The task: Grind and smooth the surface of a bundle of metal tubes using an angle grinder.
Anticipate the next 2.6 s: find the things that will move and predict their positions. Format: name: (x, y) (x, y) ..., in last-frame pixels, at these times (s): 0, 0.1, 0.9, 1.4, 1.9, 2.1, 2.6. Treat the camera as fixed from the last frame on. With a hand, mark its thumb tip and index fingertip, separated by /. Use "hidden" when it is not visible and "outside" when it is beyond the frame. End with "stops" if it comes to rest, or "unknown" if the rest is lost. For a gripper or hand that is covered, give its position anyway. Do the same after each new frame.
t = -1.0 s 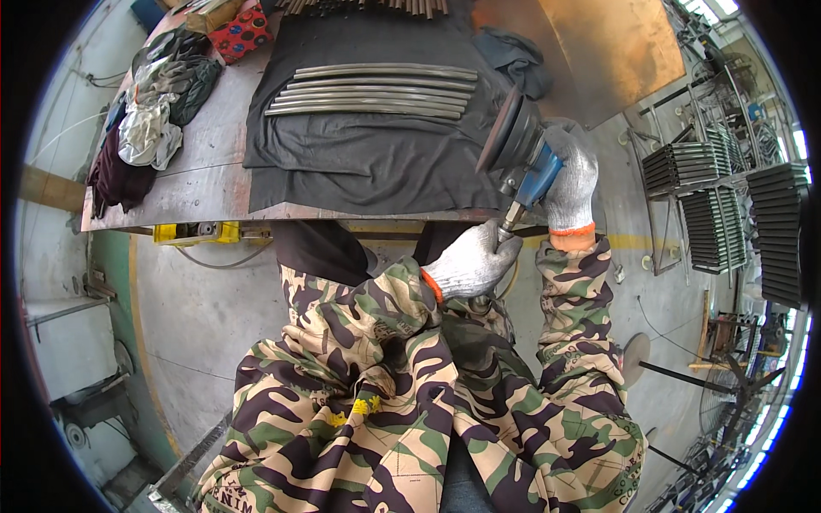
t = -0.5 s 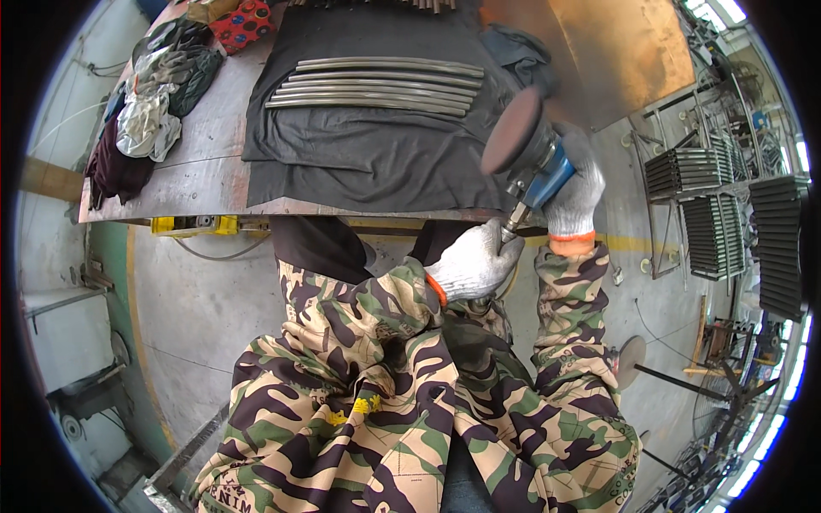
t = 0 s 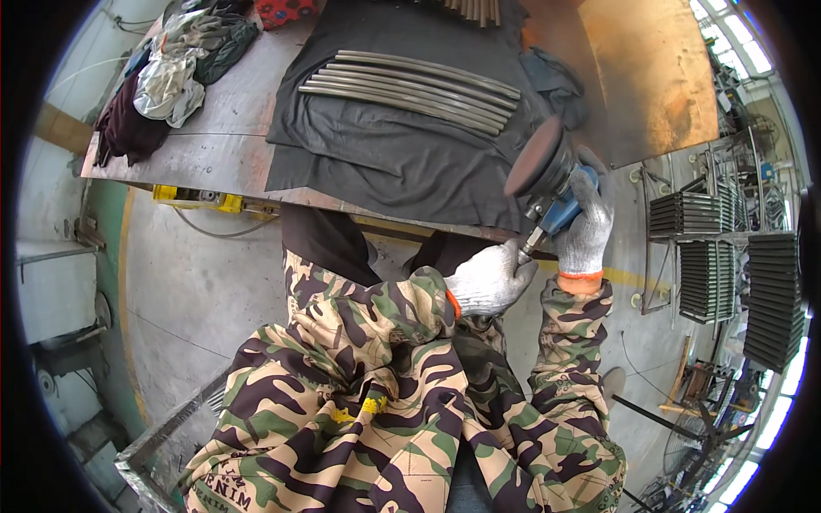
blue pneumatic disc grinder: (553, 176) (553, 172) (593, 181) (594, 194) (581, 188) (559, 173) (477, 164)
metal tube: (400, 104) (400, 104) (400, 104) (401, 103) (395, 106) (391, 138) (384, 162)
left hand: (535, 266)/(510, 265) (538, 263)/(512, 261) (364, 101)/(363, 51) (366, 114)/(358, 102) (370, 111)/(370, 100) (365, 147)/(377, 130) (396, 163)/(400, 130)
right hand: (580, 173)/(580, 151) (578, 166)/(579, 146) (626, 178)/(613, 154) (623, 193)/(614, 170) (612, 176)/(603, 158) (568, 162)/(569, 143) (481, 154)/(487, 136)

